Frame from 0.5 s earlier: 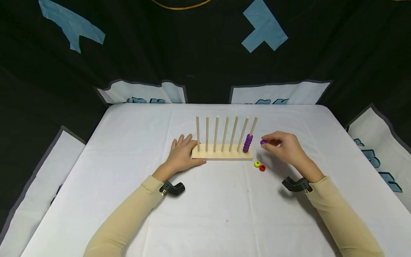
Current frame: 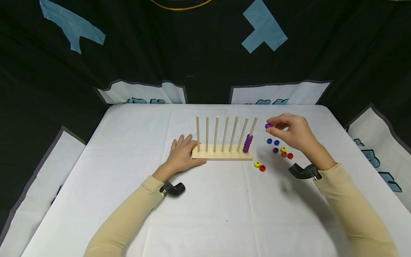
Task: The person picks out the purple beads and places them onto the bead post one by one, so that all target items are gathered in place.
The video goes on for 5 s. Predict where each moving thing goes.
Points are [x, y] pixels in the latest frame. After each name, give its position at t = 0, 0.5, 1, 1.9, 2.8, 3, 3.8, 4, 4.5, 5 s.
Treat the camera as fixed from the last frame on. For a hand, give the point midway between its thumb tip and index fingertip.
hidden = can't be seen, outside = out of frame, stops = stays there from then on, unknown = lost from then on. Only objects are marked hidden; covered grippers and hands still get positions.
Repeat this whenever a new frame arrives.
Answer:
purple bead: [268, 126] [267, 115] [260, 114] [256, 116] [250, 133] stops
right hand: [261, 127] [259, 116] [253, 114] [252, 116] [255, 116] [257, 118] [268, 138] [268, 142] [270, 145] [271, 146]

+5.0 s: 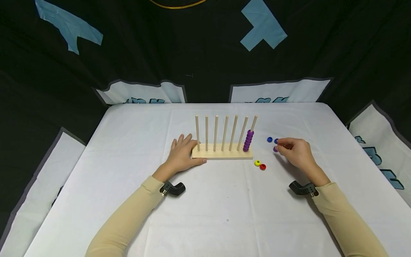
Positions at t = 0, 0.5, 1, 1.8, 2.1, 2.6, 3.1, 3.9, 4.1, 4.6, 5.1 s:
purple bead: [275, 149] [275, 149] [275, 149] [276, 148] [277, 147] [277, 141] [276, 136] [266, 113] [263, 112] [258, 113] hidden
right hand: [272, 144] [272, 145] [272, 145] [270, 148] [271, 147] [272, 142] [269, 137] [259, 113] [256, 112] [251, 113] unknown

